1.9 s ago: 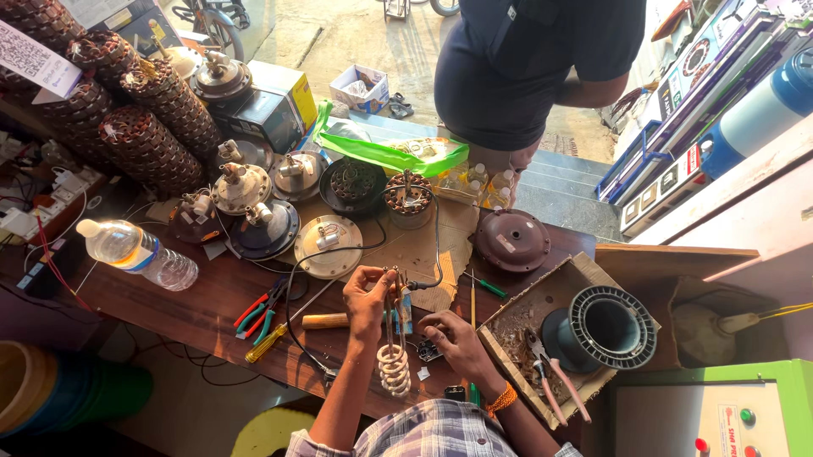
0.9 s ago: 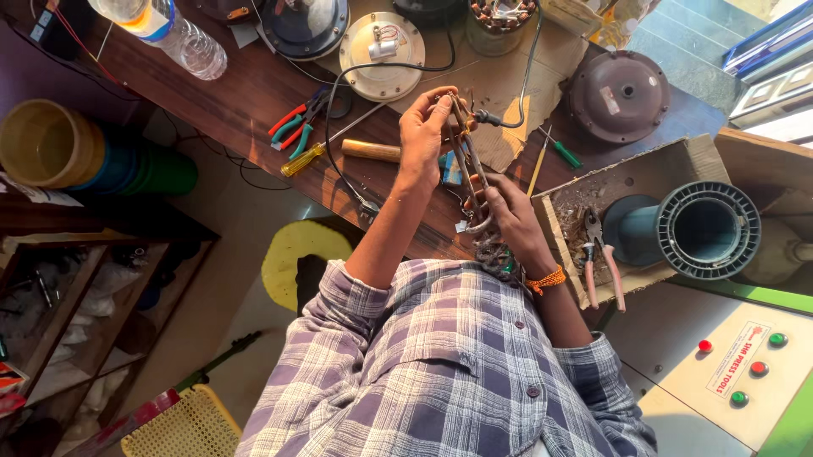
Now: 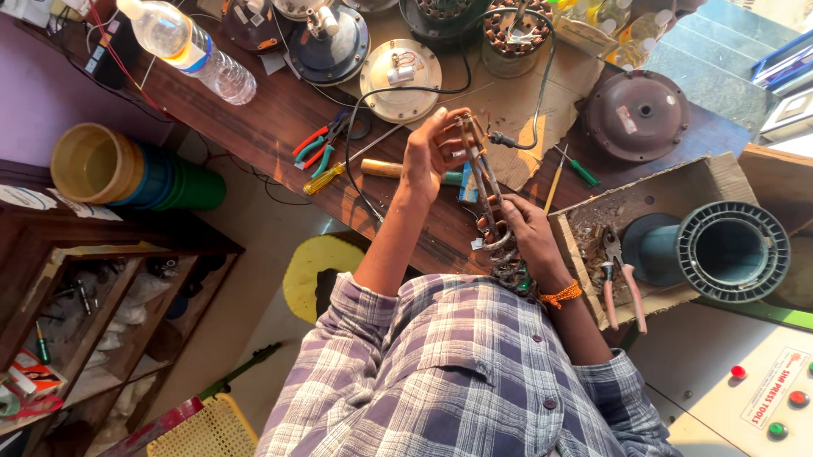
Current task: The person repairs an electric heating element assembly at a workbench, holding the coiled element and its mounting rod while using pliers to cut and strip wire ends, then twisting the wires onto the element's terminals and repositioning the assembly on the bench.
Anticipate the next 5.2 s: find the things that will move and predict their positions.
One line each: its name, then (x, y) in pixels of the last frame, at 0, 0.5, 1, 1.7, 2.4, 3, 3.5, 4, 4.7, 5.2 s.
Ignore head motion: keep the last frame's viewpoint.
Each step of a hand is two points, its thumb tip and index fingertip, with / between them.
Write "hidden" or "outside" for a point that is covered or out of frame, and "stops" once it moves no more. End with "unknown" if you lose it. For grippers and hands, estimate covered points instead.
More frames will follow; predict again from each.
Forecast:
coiled immersion heating element: (488, 201) (488, 197) (489, 197) (498, 199) (494, 197) (498, 209) (490, 188) (470, 199) (473, 204) (453, 212)
left hand: (443, 109)/(469, 111) (456, 109)/(464, 108) (460, 107)/(468, 109) (465, 115)/(476, 109) (475, 109)/(482, 106) (474, 121)/(485, 108) (485, 149)/(503, 148) (512, 176)/(511, 160) (504, 171)/(507, 168) (515, 195)/(514, 188)
right hand: (505, 202)/(487, 202) (506, 203)/(488, 204) (505, 203)/(487, 204) (511, 202)/(494, 201) (508, 200)/(491, 199) (514, 197)/(494, 200) (514, 195)/(500, 190) (554, 185)/(543, 181) (557, 190)/(547, 187) (562, 187)/(559, 166)

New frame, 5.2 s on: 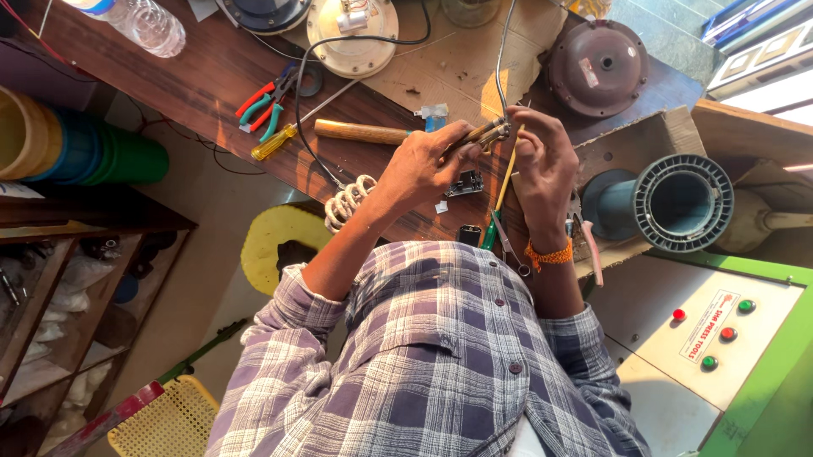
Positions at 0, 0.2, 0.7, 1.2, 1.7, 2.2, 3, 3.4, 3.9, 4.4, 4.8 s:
coiled immersion heating element: (409, 171) (405, 172) (382, 156) (346, 137) (423, 56) (446, 41) (399, 59) (435, 54) (405, 99) (377, 64) (385, 67)
left hand: (473, 151)/(472, 144) (475, 151)/(474, 142) (456, 147)/(451, 136) (430, 175)/(424, 168) (459, 111)/(452, 104) (421, 39)/(464, 43) (373, 22)/(400, 45) (462, 58)/(495, 31) (434, 112)/(444, 89) (376, 59)/(392, 38) (375, 66)/(395, 60)
right hand: (520, 140)/(517, 118) (503, 136)/(506, 116) (488, 145)/(486, 119) (444, 170)/(437, 169) (474, 140)/(457, 144) (482, 140)/(464, 144) (492, 149)/(492, 127) (546, 138)/(527, 126) (521, 147)/(501, 139) (551, 229)/(550, 220) (560, 257)/(588, 234)

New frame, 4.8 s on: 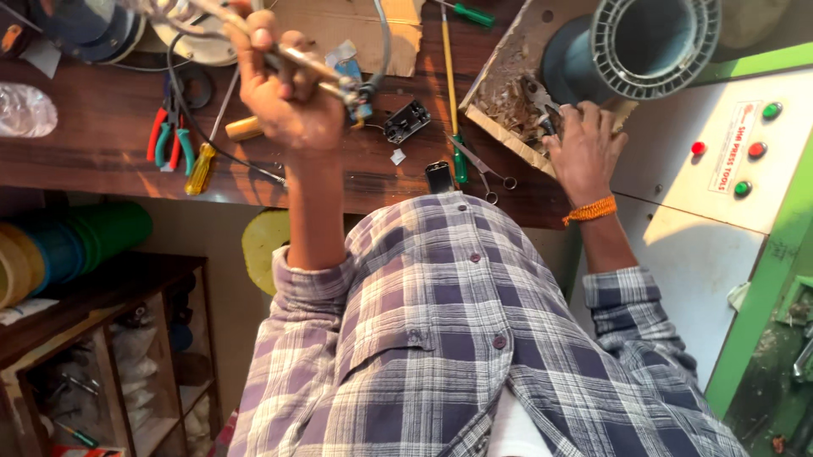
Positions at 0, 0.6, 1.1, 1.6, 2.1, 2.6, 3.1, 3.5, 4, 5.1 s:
coiled immersion heating element: (241, 32) (253, 17) outside outside outside outside outside outside outside outside
pink-handled pliers: (556, 122) (562, 135) (487, 162) (475, 161) (478, 167) (488, 174) (498, 172) (500, 179) (499, 154) (489, 168)
left hand: (231, 36)/(245, 17) (245, 19)/outside outside outside outside outside outside outside outside outside
right hand: (545, 145)/(566, 106) (552, 164)/(544, 154) (528, 206)/(481, 180) (527, 204)/(480, 181) (531, 214)/(484, 190) (545, 212)/(492, 194) (565, 193)/(496, 195) (570, 212)/(500, 205) (534, 200)/(510, 132) (560, 225)/(502, 168)

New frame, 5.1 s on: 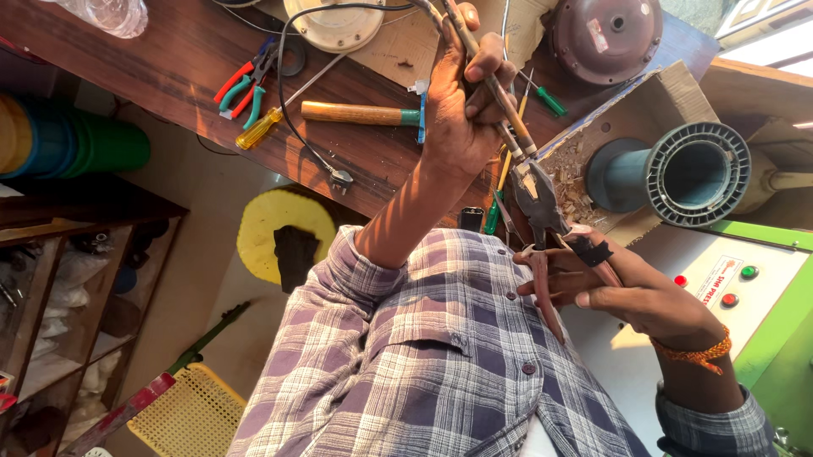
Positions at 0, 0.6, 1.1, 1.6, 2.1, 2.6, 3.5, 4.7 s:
coiled immersion heating element: (457, 32) (451, 27) (449, 38) (442, 36) (442, 39) (434, 41) (426, 45) (423, 49)
pink-handled pliers: (555, 232) (553, 232) (566, 234) (573, 228) (550, 237) (547, 240) (572, 217) (546, 233)
left hand: (453, 30)/(470, 22) (454, 33)/(469, 27) (453, 43)/(470, 40) (439, 42)/(463, 35) (438, 40)/(451, 30) (432, 41)/(443, 33) (420, 43)/(441, 39) (416, 45)/(431, 39)
right hand: (583, 301)/(544, 236) (586, 298)/(543, 240) (600, 287)/(545, 259) (585, 276)/(581, 194) (595, 290)/(538, 240) (597, 296)/(542, 245) (598, 243)/(583, 187) (573, 279)/(534, 229)

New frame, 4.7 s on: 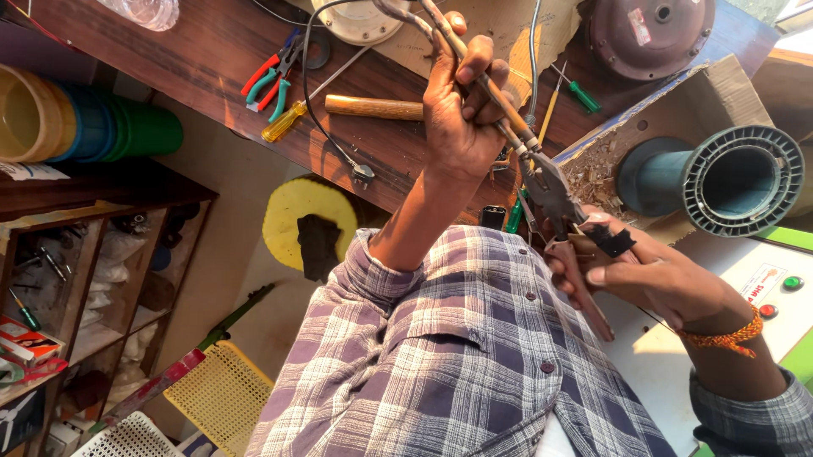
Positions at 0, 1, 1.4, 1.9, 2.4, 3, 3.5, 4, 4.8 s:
coiled immersion heating element: (447, 38) (442, 36) (440, 37) (432, 40) (386, 46) (414, 38) (417, 42) (417, 40) (441, 52)
pink-handled pliers: (572, 228) (565, 229) (566, 232) (572, 233) (583, 213) (548, 242) (548, 224) (552, 227) (581, 228)
left hand: (440, 35)/(455, 28) (433, 34)/(451, 25) (434, 36)/(449, 26) (429, 39)/(440, 29) (377, 44)/(393, 32) (409, 36)/(416, 27) (418, 42)/(423, 30) (419, 40)/(424, 27) (433, 53)/(451, 47)
right hand: (599, 278)/(559, 224) (606, 272)/(549, 235) (610, 273)/(549, 239) (596, 266)/(561, 244) (578, 241)/(573, 199) (581, 276)/(539, 219) (594, 272)/(543, 206) (572, 266)/(545, 219) (583, 280)/(559, 221)

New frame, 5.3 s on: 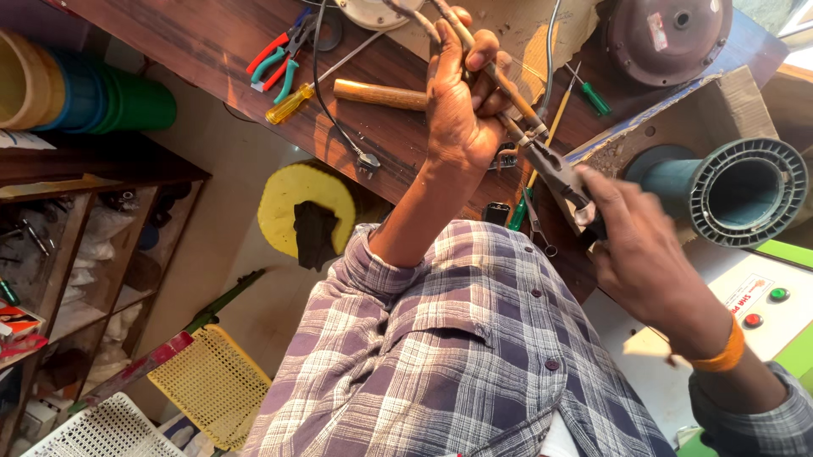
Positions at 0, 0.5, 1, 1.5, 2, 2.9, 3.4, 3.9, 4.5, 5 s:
coiled immersion heating element: (448, 28) (448, 25) (449, 26) (437, 32) (438, 30) (443, 31) (382, 53) (405, 57) (382, 34) (379, 37)
pink-handled pliers: (584, 211) (568, 227) (570, 230) (578, 220) (574, 217) (573, 229) (627, 210) (623, 223) (642, 242) (642, 242)
left hand: (437, 25)/(462, 18) (438, 25)/(457, 18) (440, 20)/(461, 14) (431, 33)/(451, 26) (428, 29)/(450, 21) (433, 21)/(454, 13) (374, 48)/(395, 38) (397, 51)/(413, 51) (398, 45)/(419, 42) (394, 44)/(416, 42)
right hand: (600, 247)/(582, 172) (608, 267)/(551, 225) (607, 267)/(559, 243) (581, 262)/(575, 197) (593, 259)/(563, 203) (594, 274)/(557, 240) (606, 221)/(637, 191) (600, 229)/(627, 214) (523, 132)/(506, 151) (497, 137)/(510, 138)

